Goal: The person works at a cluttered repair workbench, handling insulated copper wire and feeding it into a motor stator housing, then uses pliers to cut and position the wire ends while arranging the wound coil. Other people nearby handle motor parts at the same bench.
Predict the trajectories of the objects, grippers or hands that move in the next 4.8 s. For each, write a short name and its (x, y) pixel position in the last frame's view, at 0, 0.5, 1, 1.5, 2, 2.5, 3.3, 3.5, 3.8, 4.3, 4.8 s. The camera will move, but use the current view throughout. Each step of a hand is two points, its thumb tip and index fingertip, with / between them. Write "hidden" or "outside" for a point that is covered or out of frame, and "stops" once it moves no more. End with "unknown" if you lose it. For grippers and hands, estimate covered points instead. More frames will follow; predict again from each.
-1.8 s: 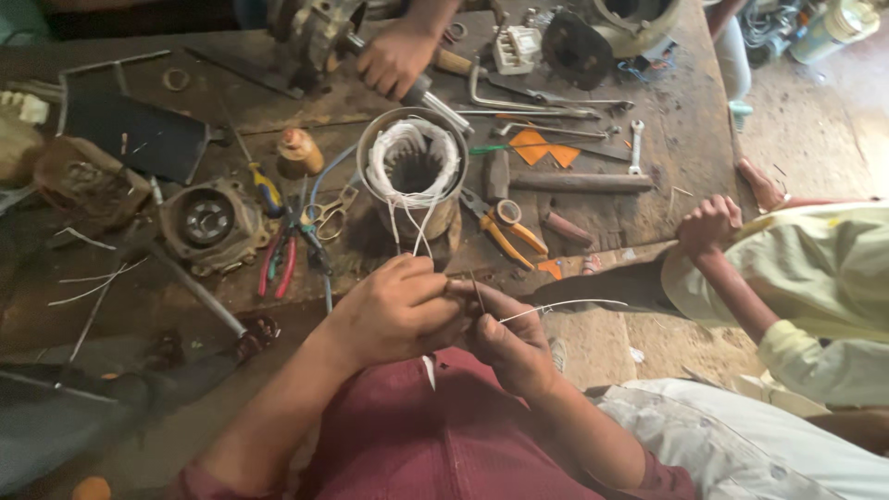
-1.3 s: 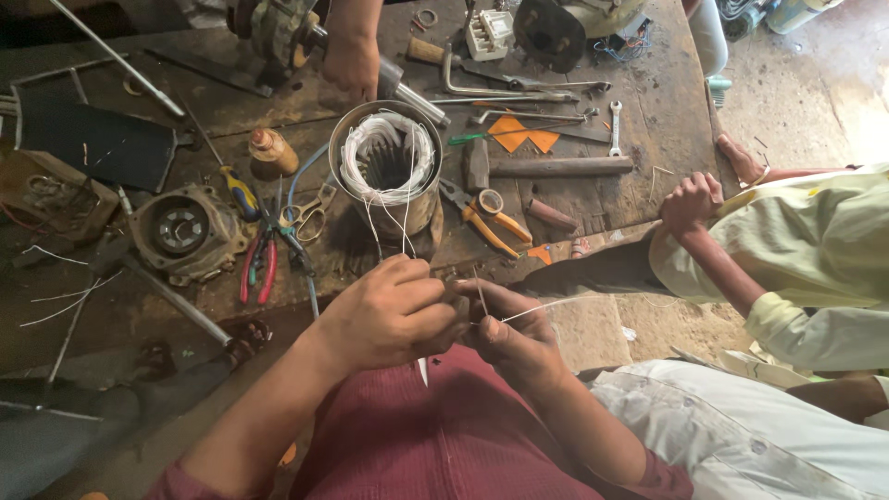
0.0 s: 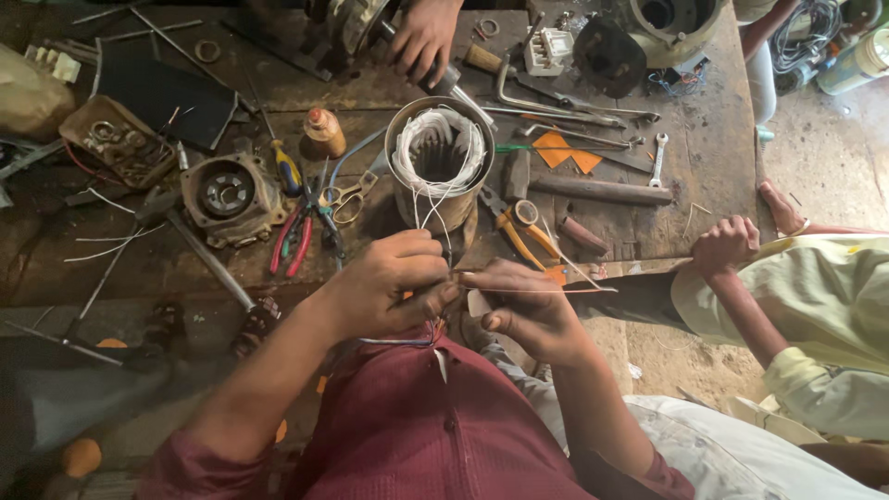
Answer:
white insulated stator lead wire: (442, 229) (421, 221) (405, 209) (422, 221) (414, 215) (415, 220) (404, 218) (408, 222) (405, 217) (407, 220) (425, 228)
flat steel scraping blade: (476, 300) (589, 306) (532, 282) (482, 260) (482, 278) (482, 294) (586, 283) (510, 295) (505, 289) (498, 281) (491, 272)
left hand: (453, 299)/(433, 290) (449, 303)/(421, 297) (423, 280)/(402, 278) (453, 297)/(428, 291) (451, 286)/(425, 282) (451, 298)/(429, 293) (443, 300)/(423, 292) (449, 305)/(429, 298) (446, 304)/(423, 294) (451, 305)/(428, 297) (466, 319)/(455, 302)
right hand: (484, 329)/(470, 280) (584, 322)/(585, 299) (620, 256)/(627, 227) (477, 289)/(465, 247) (709, 293)/(683, 251) (495, 320)/(470, 280) (588, 314)/(566, 265) (527, 325)/(502, 286) (604, 321)/(588, 287) (577, 281)/(568, 260) (495, 306)/(480, 265)

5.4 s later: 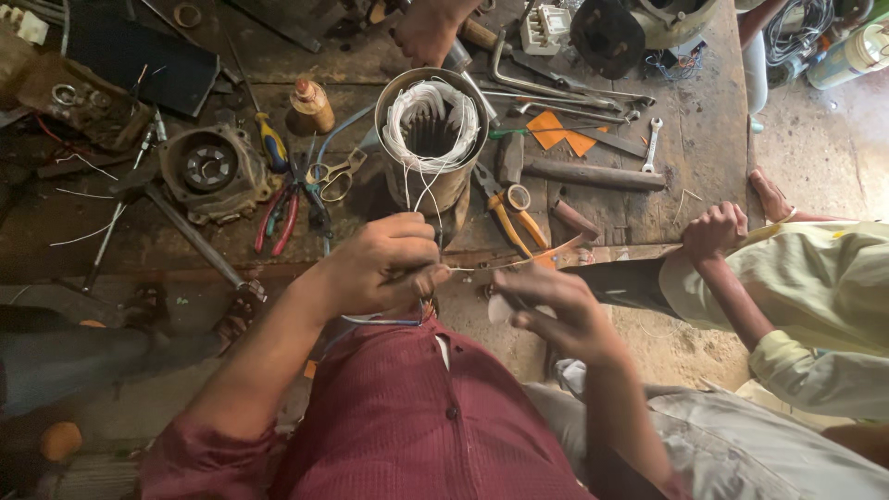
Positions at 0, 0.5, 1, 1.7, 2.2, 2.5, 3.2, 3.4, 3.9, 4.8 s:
white insulated stator lead wire: (420, 199) (362, 176) (366, 217) (366, 217) (366, 217) (396, 228) (415, 275) (415, 279) (418, 276) (404, 267)
flat steel scraping blade: (500, 304) (529, 219) (553, 144) (537, 135) stops
grey power cable: (342, 317) (342, 317) (342, 317) (324, 297) (272, 289) (252, 279) (244, 271) (244, 270) (243, 268) (239, 276)
left hand: (445, 280)/(425, 273) (366, 250)/(358, 242) (351, 281)/(347, 256) (427, 317)/(426, 310) (368, 313)/(374, 319) (363, 320)/(363, 320) (358, 335)/(367, 329) (356, 336)/(369, 327) (361, 335)/(373, 321) (361, 324)/(374, 319)
right hand: (521, 324)/(506, 286) (740, 276)/(745, 233) (562, 158)/(569, 138) (464, 335)/(450, 314) (369, 351)/(354, 329) (395, 270)/(390, 239) (367, 361)/(372, 345) (372, 355)/(377, 344) (384, 352)/(388, 342) (378, 351)/(401, 326)

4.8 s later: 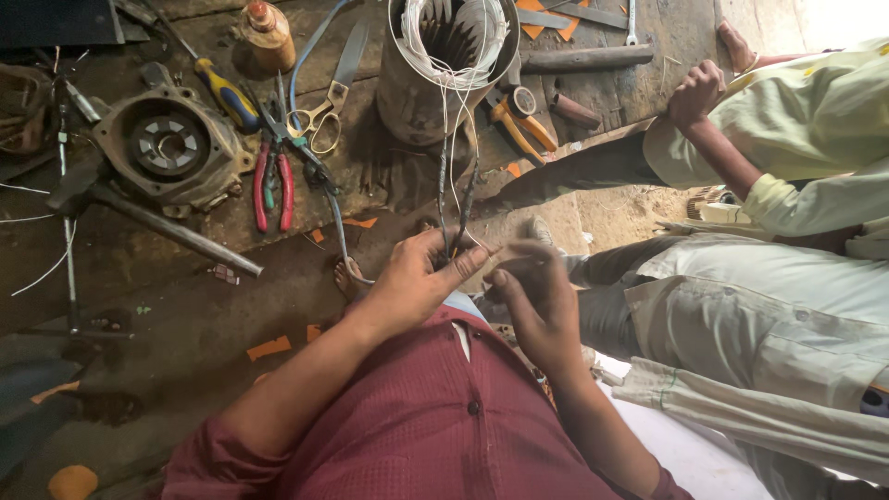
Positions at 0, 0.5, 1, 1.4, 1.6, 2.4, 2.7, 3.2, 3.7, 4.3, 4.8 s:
white insulated stator lead wire: (454, 194) (447, 189) (469, 177) (467, 180) (468, 205) (434, 192) (437, 194) (447, 196) (461, 203) (479, 217) (475, 218)
left hand: (483, 257)/(480, 250) (479, 265)/(474, 255) (480, 271)/(479, 252) (483, 277)/(485, 261) (479, 269)/(483, 252) (471, 275)/(468, 263) (472, 271)/(473, 261) (475, 271)/(473, 259) (476, 274)/(477, 259) (473, 280)/(473, 265) (474, 282)/(472, 265)
right hand: (498, 278)/(510, 248) (499, 271)/(496, 254) (517, 281)/(493, 247) (520, 275)/(500, 254) (504, 285)/(493, 259) (496, 284)/(484, 274) (490, 292)/(482, 277) (494, 295)/(484, 281) (488, 305)/(492, 288) (493, 316)/(488, 311) (487, 325)/(486, 326)

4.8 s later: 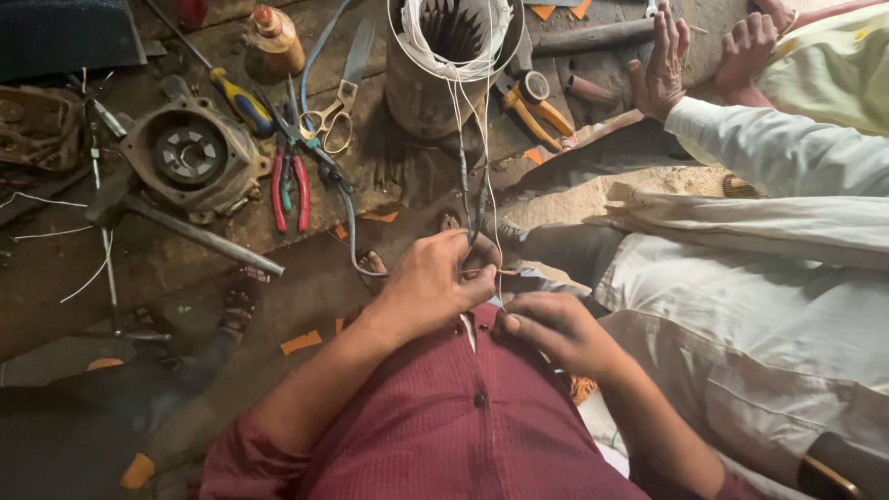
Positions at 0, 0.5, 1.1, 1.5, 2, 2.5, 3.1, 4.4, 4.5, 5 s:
white insulated stator lead wire: (493, 208) (487, 207) (489, 200) (487, 203) (473, 205) (470, 199) (464, 172) outside stops
grey power cable: (353, 239) (348, 239) (348, 235) (348, 241) (345, 239) (347, 238) (349, 232) (356, 267) stops
left hand: (491, 274)/(490, 257) (486, 275)/(486, 258) (489, 269)/(492, 253) (491, 269)/(491, 254) (488, 267)/(484, 254) (486, 267)/(482, 251) (488, 264)/(481, 249) outside outside outside
right hand: (508, 318)/(507, 319) (499, 310)/(496, 306) (525, 271)/(524, 268) (499, 316)/(493, 318) (492, 297)/(487, 296) (502, 300)/(497, 295) (521, 254)/(521, 244) outside outside outside

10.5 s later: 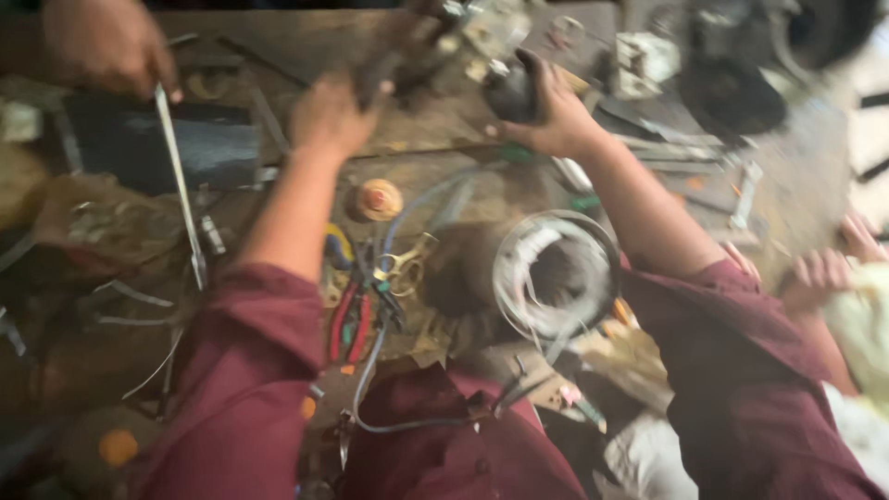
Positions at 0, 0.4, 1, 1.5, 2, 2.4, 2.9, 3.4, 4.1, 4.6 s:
white insulated stator lead wire: (568, 351) (568, 351) (496, 376) (512, 406) (511, 418) (496, 420) (486, 430) (497, 415) stops
grey power cable: (363, 386) (363, 386) (370, 373) (372, 369) (373, 373) (365, 378) stops
pump rotor with impeller: (486, 42) (519, 118) (519, 118) hidden hidden hidden hidden hidden hidden hidden
left hand: (408, 65)/(354, 54) (425, 302)/(418, 286) (525, 478)/(523, 444) (530, 499)/(517, 471) outside/(523, 491) outside outside outside outside/(500, 497) outside
right hand: (475, 118)/(510, 25) (717, 333)/(717, 316) (548, 456)/(541, 435) (560, 468)/(557, 457) outside outside outside (513, 485)/(514, 483) outside (512, 495)/(508, 492)

